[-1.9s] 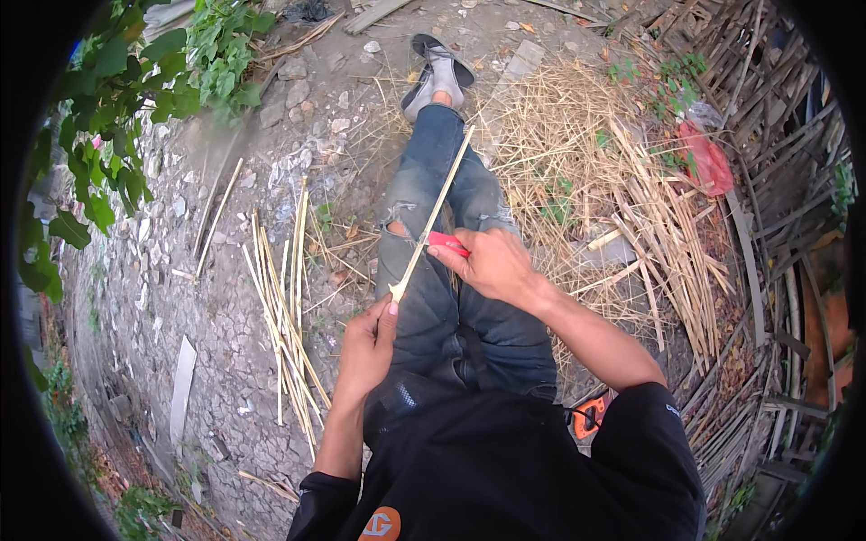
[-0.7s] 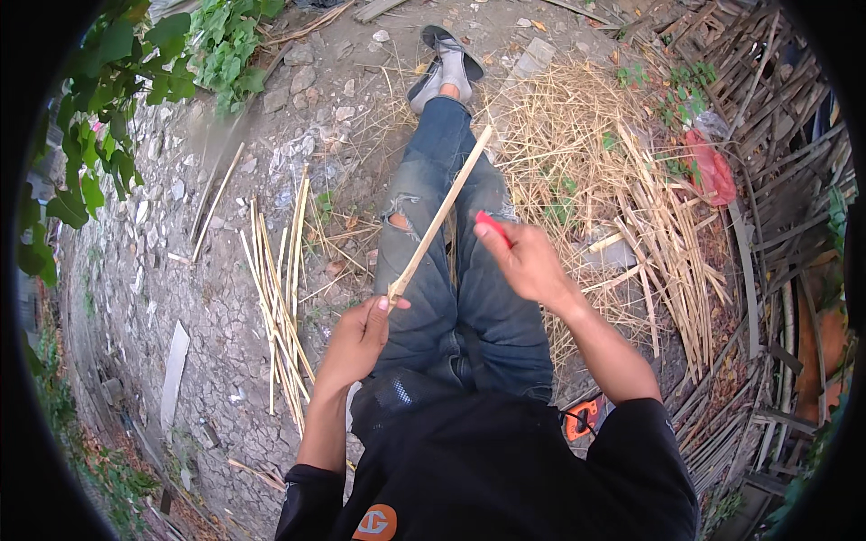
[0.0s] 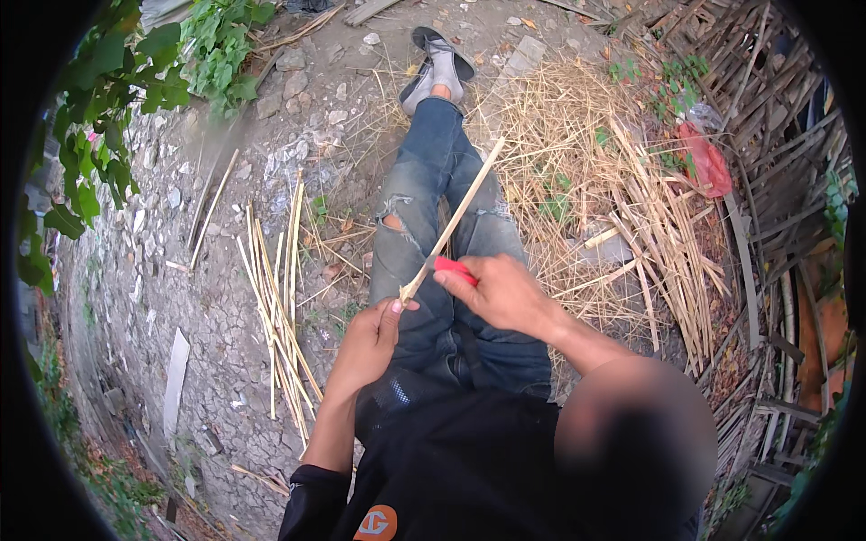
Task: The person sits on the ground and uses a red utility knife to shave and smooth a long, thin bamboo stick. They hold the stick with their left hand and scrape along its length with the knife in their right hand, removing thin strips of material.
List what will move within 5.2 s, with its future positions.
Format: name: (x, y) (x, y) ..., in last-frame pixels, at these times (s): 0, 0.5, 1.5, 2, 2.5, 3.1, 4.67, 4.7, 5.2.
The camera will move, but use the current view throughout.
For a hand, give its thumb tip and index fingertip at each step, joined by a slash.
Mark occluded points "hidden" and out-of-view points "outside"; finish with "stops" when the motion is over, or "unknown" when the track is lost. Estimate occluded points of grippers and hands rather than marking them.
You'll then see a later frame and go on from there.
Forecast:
long thin bamboo stick: (407, 291) (391, 313) (397, 265) (382, 301) (404, 275) (395, 271) (310, 246) (315, 245) (382, 257)
red utility knife: (453, 268) (568, 155) (428, 260) (581, 141) (458, 219) (444, 256) (503, 206) (502, 205) (427, 209)
left hand: (397, 304)/(412, 311) (386, 326)/(400, 326) (395, 282)/(398, 272) (384, 316)/(380, 307) (403, 295)/(398, 281) (398, 284)/(388, 268) (316, 252)/(325, 256) (320, 253)/(329, 257) (385, 268)/(391, 262)
right hand: (446, 272)/(469, 277) (564, 153)/(563, 189) (418, 271)/(446, 271) (578, 146)/(580, 188) (456, 219)/(478, 231) (436, 261)/(456, 268) (489, 217)/(505, 222) (485, 216)/(501, 221) (397, 232)/(405, 218)

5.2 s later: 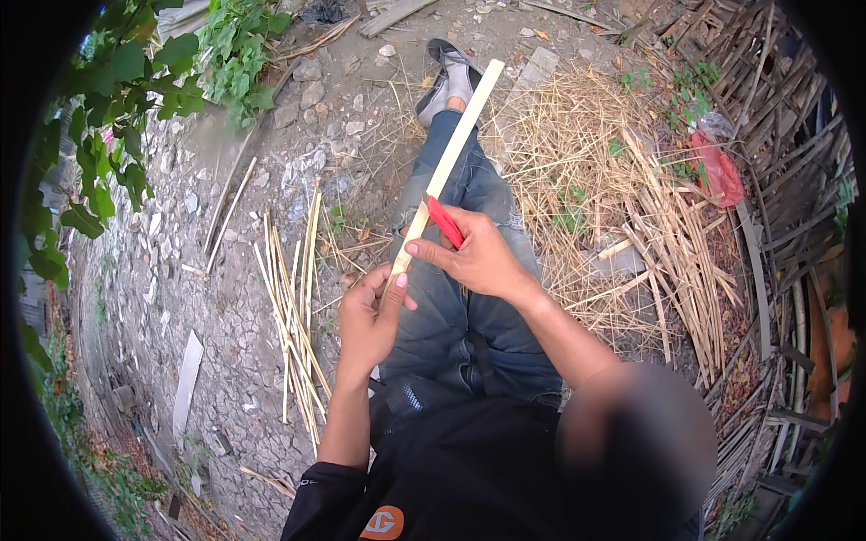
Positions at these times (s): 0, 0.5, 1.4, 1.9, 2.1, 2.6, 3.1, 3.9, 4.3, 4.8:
long thin bamboo stick: (399, 268) (403, 297) (398, 290) (397, 296) (397, 312) (392, 275) (396, 281) (391, 290) (385, 290) (413, 274)
red utility knife: (444, 222) (532, 150) (464, 216) (449, 251) (534, 135) (463, 230) (430, 275) (470, 211) (571, 161) (451, 252)
left hand: (402, 278)/(408, 273) (398, 312)/(410, 307) (394, 302)/(409, 300) (390, 310)/(407, 309) (390, 322)/(404, 322) (393, 289)/(387, 274) (397, 295)/(385, 278) (391, 309)/(381, 296) (384, 308)/(373, 294) (412, 294)/(401, 278)
right hand: (414, 244)/(422, 230) (497, 146)/(493, 161) (443, 234)/(470, 234) (446, 247)/(473, 237) (521, 145)/(527, 171) (454, 235)/(472, 241) (421, 285)/(449, 284) (468, 214)/(490, 229) (563, 165)/(571, 194) (447, 256)/(470, 260)

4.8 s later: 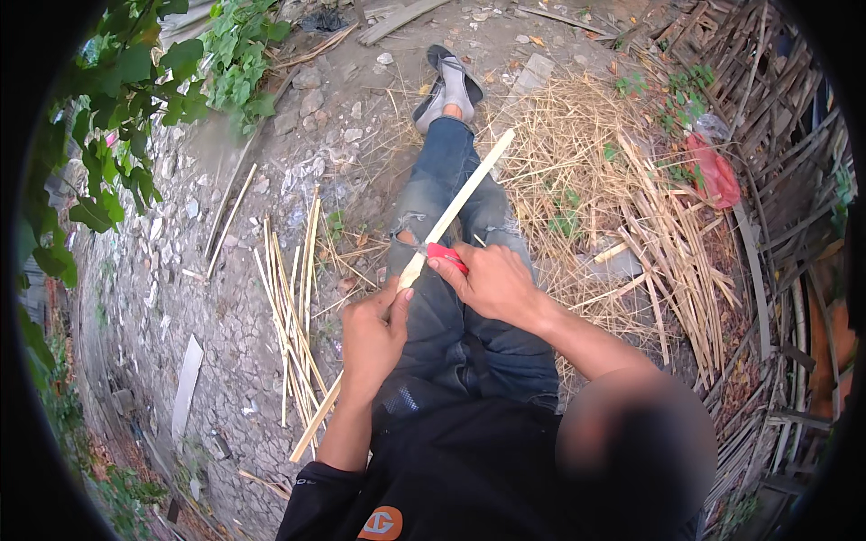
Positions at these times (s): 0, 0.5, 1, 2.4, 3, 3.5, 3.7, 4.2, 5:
long thin bamboo stick: (407, 277) (386, 289) (413, 278) (395, 302) (421, 262) (376, 288) (384, 270) (362, 274) (406, 276)
red utility knife: (445, 256) (548, 177) (441, 273) (603, 161) (452, 254) (605, 187) (511, 250) (495, 272) (433, 269)
thin bamboo shaving: (480, 241) (480, 241) (480, 241) (480, 241) (480, 241) (480, 241) (480, 241) (509, 293) hidden
left hand: (406, 296)/(396, 281) (381, 305)/(374, 295) (411, 292)/(405, 278) (392, 317)/(382, 306) (419, 280)/(412, 269) (376, 301)/(365, 293) (383, 285)/(372, 275) (363, 287)/(353, 278) (405, 291)/(396, 280)
right hand: (440, 259)/(464, 263) (544, 182)/(551, 218) (436, 274)/(455, 278) (593, 160)/(594, 195) (443, 263)/(465, 266) (593, 190)/(601, 211) (498, 268)/(521, 264) (494, 282)/(506, 283) (430, 266)/(455, 274)

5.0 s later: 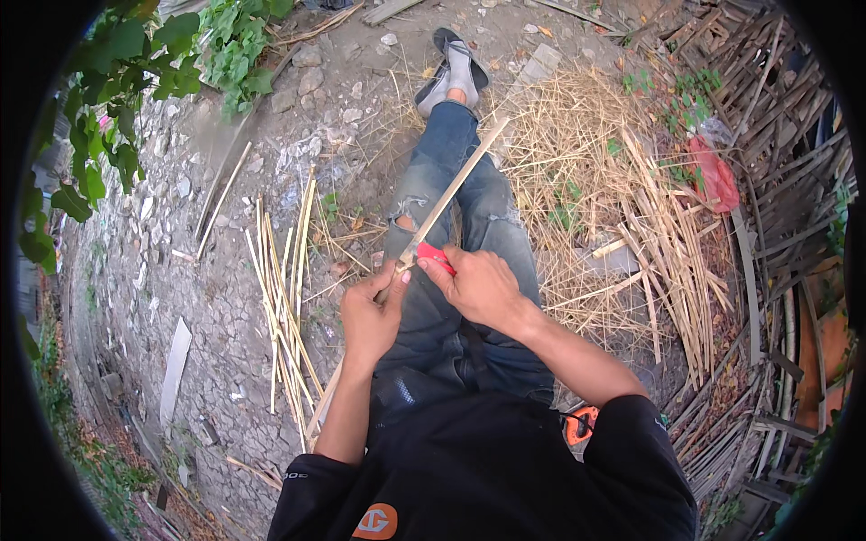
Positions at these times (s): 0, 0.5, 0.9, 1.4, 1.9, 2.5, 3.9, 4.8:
long thin bamboo stick: (405, 262) (403, 275) (400, 272) (375, 287) (408, 260) (364, 296) (392, 268) (367, 280)
red utility knife: (434, 257) (449, 271) (451, 224) (609, 145) (436, 256) (596, 160) (449, 208) (520, 183)
left hand: (403, 279)/(394, 266) (398, 290)/(392, 279) (395, 290)/(389, 281) (368, 297)/(379, 307) (403, 273)/(402, 273) (361, 309)/(369, 312) (386, 280)/(385, 258) (366, 290)/(366, 276)
right hand: (432, 253)/(456, 262) (442, 274)/(466, 276) (450, 222)/(475, 228) (605, 144)/(607, 186) (428, 267)/(455, 269) (588, 158)/(586, 190) (422, 215)/(431, 216) (514, 185)/(522, 210)

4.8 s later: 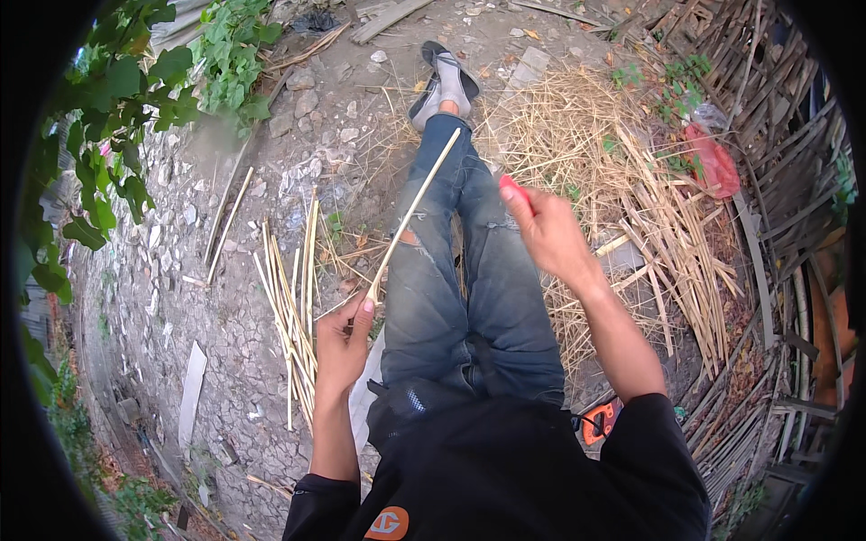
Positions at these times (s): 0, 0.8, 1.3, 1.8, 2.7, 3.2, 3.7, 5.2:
long thin bamboo stick: (372, 293) (378, 337) (395, 283) (380, 315) (377, 331) (395, 308) (394, 301) (377, 330)
red utility knife: (513, 189) (563, 153) (419, 288) (529, 164) (588, 121) (462, 209) (435, 262) (529, 172)
left hand: (372, 304)/(372, 290) (375, 340)/(380, 325) (392, 300)/(401, 289) (377, 320)/(397, 319) (371, 332)/(394, 337) (386, 309)/(411, 315) (384, 297)/(403, 290) (387, 328)/(378, 312)
right hand: (506, 191)/(518, 215) (551, 153)/(554, 184) (409, 298)/(440, 296) (522, 169)/(526, 187) (577, 125)/(577, 163) (430, 223)/(438, 232) (416, 277)/(434, 271) (513, 178)/(518, 199)

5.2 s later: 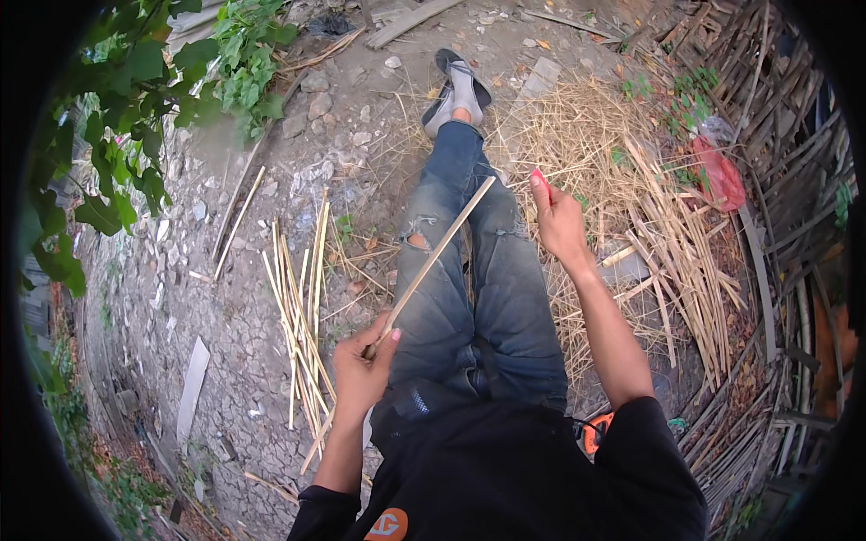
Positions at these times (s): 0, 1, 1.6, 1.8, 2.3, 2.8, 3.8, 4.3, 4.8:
long thin bamboo stick: (386, 331) (406, 299) (403, 308) (402, 311) (371, 320) (393, 276) (398, 287) (393, 286) (378, 300)
red utility knife: (540, 181) (434, 297) (451, 284) (449, 267) (557, 180) (479, 241) (525, 175) (473, 209) (558, 145)
left hand: (396, 329)/(387, 313) (415, 305)/(405, 293) (416, 308)/(414, 299) (414, 313)/(411, 305) (377, 323)/(386, 327) (416, 268)/(416, 266) (394, 290)/(405, 299) (391, 291)/(394, 293) (373, 305)/(381, 310)
right hand: (524, 186)/(528, 207) (426, 300)/(452, 302) (442, 296)/(467, 296) (440, 275)/(467, 276) (544, 177)/(553, 203) (445, 255)/(460, 248) (493, 172)/(504, 204) (458, 217)/(479, 218) (549, 141)/(548, 171)

